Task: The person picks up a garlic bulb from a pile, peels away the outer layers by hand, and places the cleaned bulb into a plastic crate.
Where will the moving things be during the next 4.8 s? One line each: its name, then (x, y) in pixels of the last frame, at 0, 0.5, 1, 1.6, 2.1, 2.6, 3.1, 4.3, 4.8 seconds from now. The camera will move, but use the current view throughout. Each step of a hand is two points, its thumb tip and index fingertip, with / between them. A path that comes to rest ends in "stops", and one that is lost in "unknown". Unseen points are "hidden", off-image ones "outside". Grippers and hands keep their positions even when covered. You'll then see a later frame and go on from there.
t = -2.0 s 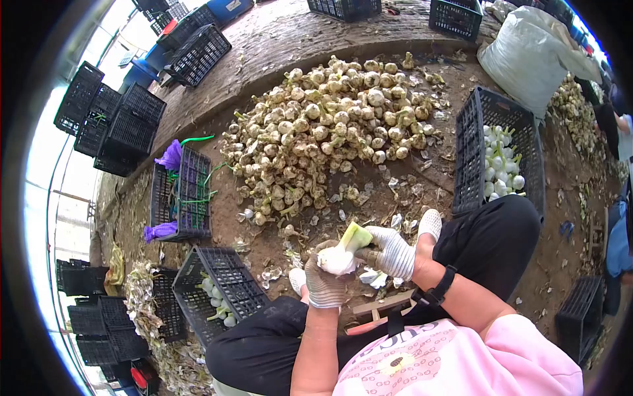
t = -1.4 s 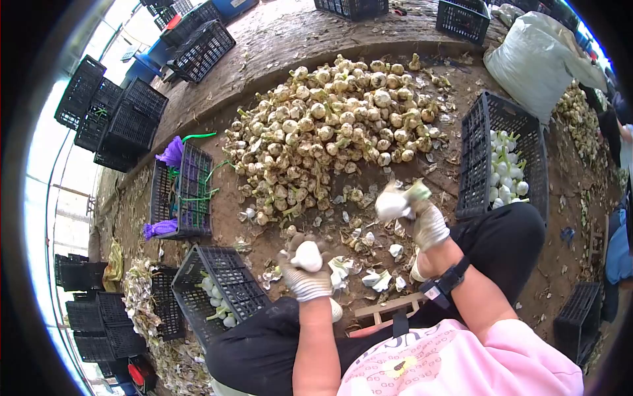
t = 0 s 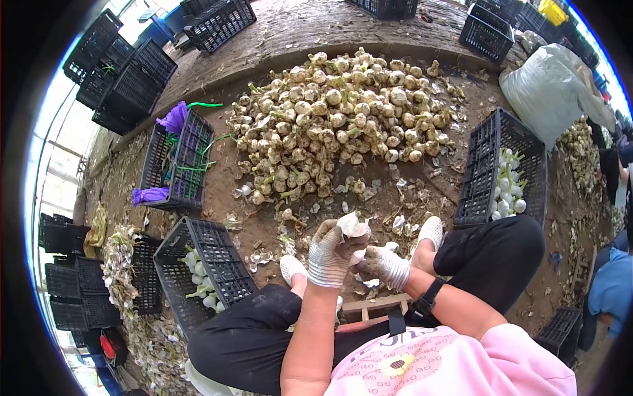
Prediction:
garlic bulb: (351, 228) (346, 246) hidden hidden hidden hidden hidden hidden hidden
garlic bulb: hidden hidden hidden (305, 175) (366, 232) (370, 245) (352, 253) (378, 237) (376, 249)
left hand: (333, 225)/(341, 223) (358, 255)/(346, 228) (261, 218)/(258, 220) (307, 176)/(299, 169) (383, 245)/(364, 216) (381, 260)/(365, 230) (336, 232)/(358, 238) (376, 248)/(364, 233) (352, 242)/(352, 241)
right hand: (357, 263)/(349, 256) (361, 259)/(353, 244) (362, 242)/(352, 237) (374, 223)/(368, 220) (380, 222)/(374, 221) (381, 234)/(375, 232) (374, 253)/(370, 243) (378, 248)/(376, 232) (383, 259)/(370, 238)

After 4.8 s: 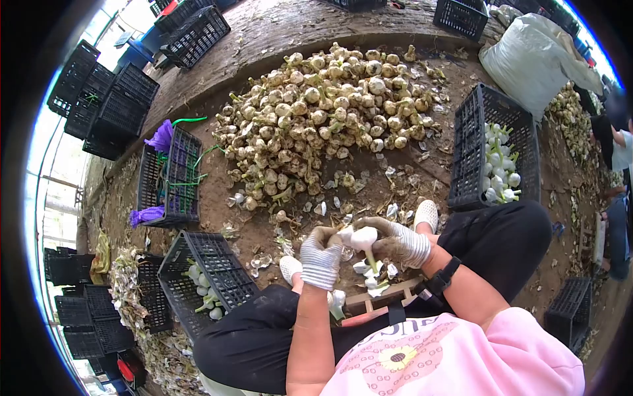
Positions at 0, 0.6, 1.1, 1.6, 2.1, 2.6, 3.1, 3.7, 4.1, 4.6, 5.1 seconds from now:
garlic bulb: (364, 238) (392, 236) (420, 225) hidden hidden hidden hidden hidden hidden hidden hidden
garlic bulb: hidden hidden hidden hidden hidden (351, 209) (363, 231) (353, 241) (322, 237) (319, 220) (309, 251)
left hand: (340, 234)/(340, 233) (387, 247)/(372, 223) (348, 219)/(347, 221) (302, 205)/(294, 208) (285, 181)/(270, 183) (355, 219)/(339, 203) (376, 244)/(352, 219) (364, 239)/(340, 227) (307, 228)/(320, 225) (316, 214)/(323, 217) (319, 259)/(296, 233)
right hand: (370, 247)/(356, 228) (409, 204)/(375, 220) (439, 200)/(396, 206) (367, 220)/(357, 222) (369, 214)/(364, 218) (368, 204)/(365, 202) (373, 214)/(366, 213) (361, 243)/(353, 241) (371, 207)/(367, 215) (352, 241)/(349, 239) (321, 252)/(319, 239)

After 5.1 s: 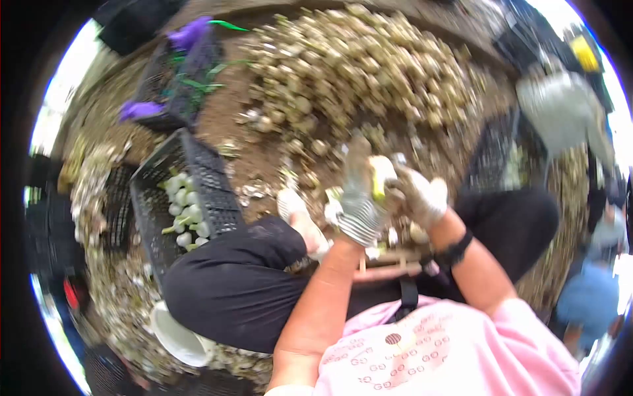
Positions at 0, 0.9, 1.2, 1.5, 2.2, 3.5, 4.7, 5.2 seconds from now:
garlic bulb: (381, 170) (400, 185) (378, 187) (396, 170) (376, 183) hidden hidden hidden
garlic bulb: (320, 148) (320, 148) (320, 148) (320, 148) (320, 148) (384, 182) (337, 174) (403, 187)
left hand: (393, 181)/(369, 148) (367, 170)/(366, 170) (328, 157)/(334, 156) (359, 197)/(339, 174) (394, 192)/(385, 165) (401, 184)/(401, 152) (348, 149)/(354, 148) (407, 187)/(406, 176)
right hand: (386, 179)/(376, 168) (417, 193)/(398, 170) (390, 192)/(379, 184) (410, 173)/(397, 159) (376, 205)/(367, 191) (406, 156)/(400, 160) (422, 182)/(413, 178) (414, 190)/(407, 179)

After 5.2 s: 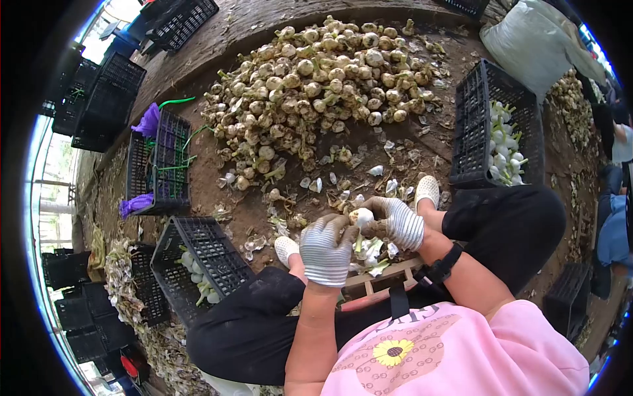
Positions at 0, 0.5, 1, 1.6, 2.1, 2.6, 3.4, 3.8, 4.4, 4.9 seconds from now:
garlic bulb: (362, 218) (364, 221) (383, 201) (488, 154) hidden hidden hidden hidden hidden hidden
garlic bulb: (275, 194) (275, 194) (275, 194) (275, 194) (276, 191) (342, 182) (369, 216) (350, 223) (371, 212) (371, 208)
left hand: (351, 228)/(345, 218) (326, 224)/(328, 220) (290, 213)/(291, 209) (319, 204)/(319, 211) (284, 191)/(272, 187) (339, 183)/(332, 171) (371, 228)/(370, 206) (337, 209)/(350, 208) (378, 221)/(369, 201) (365, 219)/(360, 201)
right hand: (360, 228)/(356, 214) (369, 233)/(356, 211) (402, 206)/(372, 188) (492, 149)/(467, 134) (375, 189)/(368, 193) (361, 191)/(360, 184) (379, 206)/(369, 200) (368, 223)/(363, 209) (384, 200)/(380, 197) (373, 221)/(366, 203)

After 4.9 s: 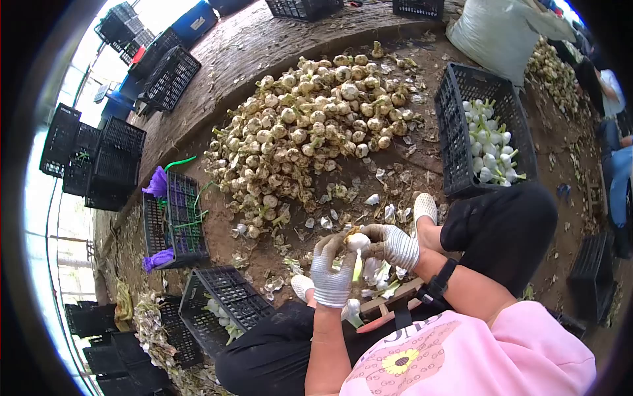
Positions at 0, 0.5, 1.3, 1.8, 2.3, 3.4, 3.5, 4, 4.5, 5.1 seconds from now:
garlic bulb: (357, 243) (351, 253) (447, 147) hidden hidden hidden hidden hidden hidden hidden
garlic bulb: hidden hidden hidden (289, 172) (306, 184) (330, 253) (332, 251) (341, 254) (339, 251) (354, 244)
left hand: (352, 253)/(345, 238) (335, 245)/(335, 244) (347, 250)/(337, 240) (302, 163)/(287, 171) (316, 187)/(299, 180) (342, 258)/(326, 243) (349, 256)/(327, 241) (350, 259)/(334, 243) (343, 246)/(340, 237) (336, 258)/(340, 228)
right hand: (360, 254)/(354, 238) (360, 261)/(353, 247) (446, 162)/(434, 160) (370, 219)/(364, 212) (363, 211)/(359, 208) (358, 266)/(348, 258) (357, 250)/(350, 246) (351, 250)/(350, 244) (352, 264)/(348, 253) (357, 250)/(352, 234)

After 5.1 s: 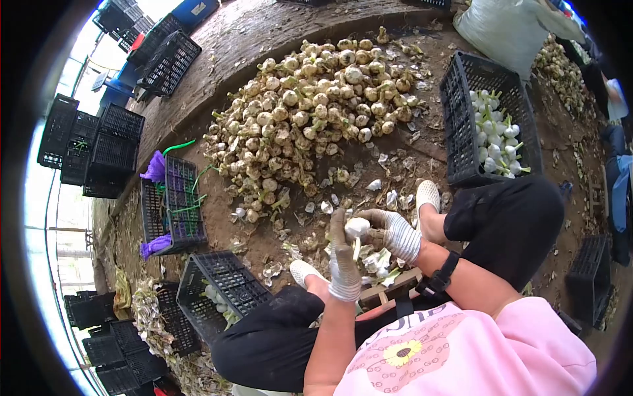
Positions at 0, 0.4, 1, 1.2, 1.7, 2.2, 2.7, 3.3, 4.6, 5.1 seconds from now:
garlic bulb: (357, 229) (369, 237) (369, 237) (378, 238) hidden hidden hidden hidden hidden hidden
garlic bulb: (342, 175) (342, 175) (342, 175) (342, 175) (342, 175) (351, 184) (356, 228) (346, 241) (358, 231) (357, 238)
left hand: (339, 243)/(343, 212) (360, 241)/(357, 235) (370, 237)/(364, 233) (324, 222)/(327, 229) (341, 199)/(332, 199) (360, 180)/(357, 173) (365, 237)/(350, 214) (355, 239)/(348, 232) (350, 241)/(340, 227) (321, 233)/(321, 233)
right hand: (361, 236)/(354, 219) (368, 246)/(371, 230) (368, 224)/(355, 225) (383, 207)/(356, 225) (371, 199)/(365, 203) (387, 186)/(387, 182) (363, 210)/(362, 214) (358, 241)/(351, 233) (359, 237)/(355, 226) (362, 245)/(349, 226)

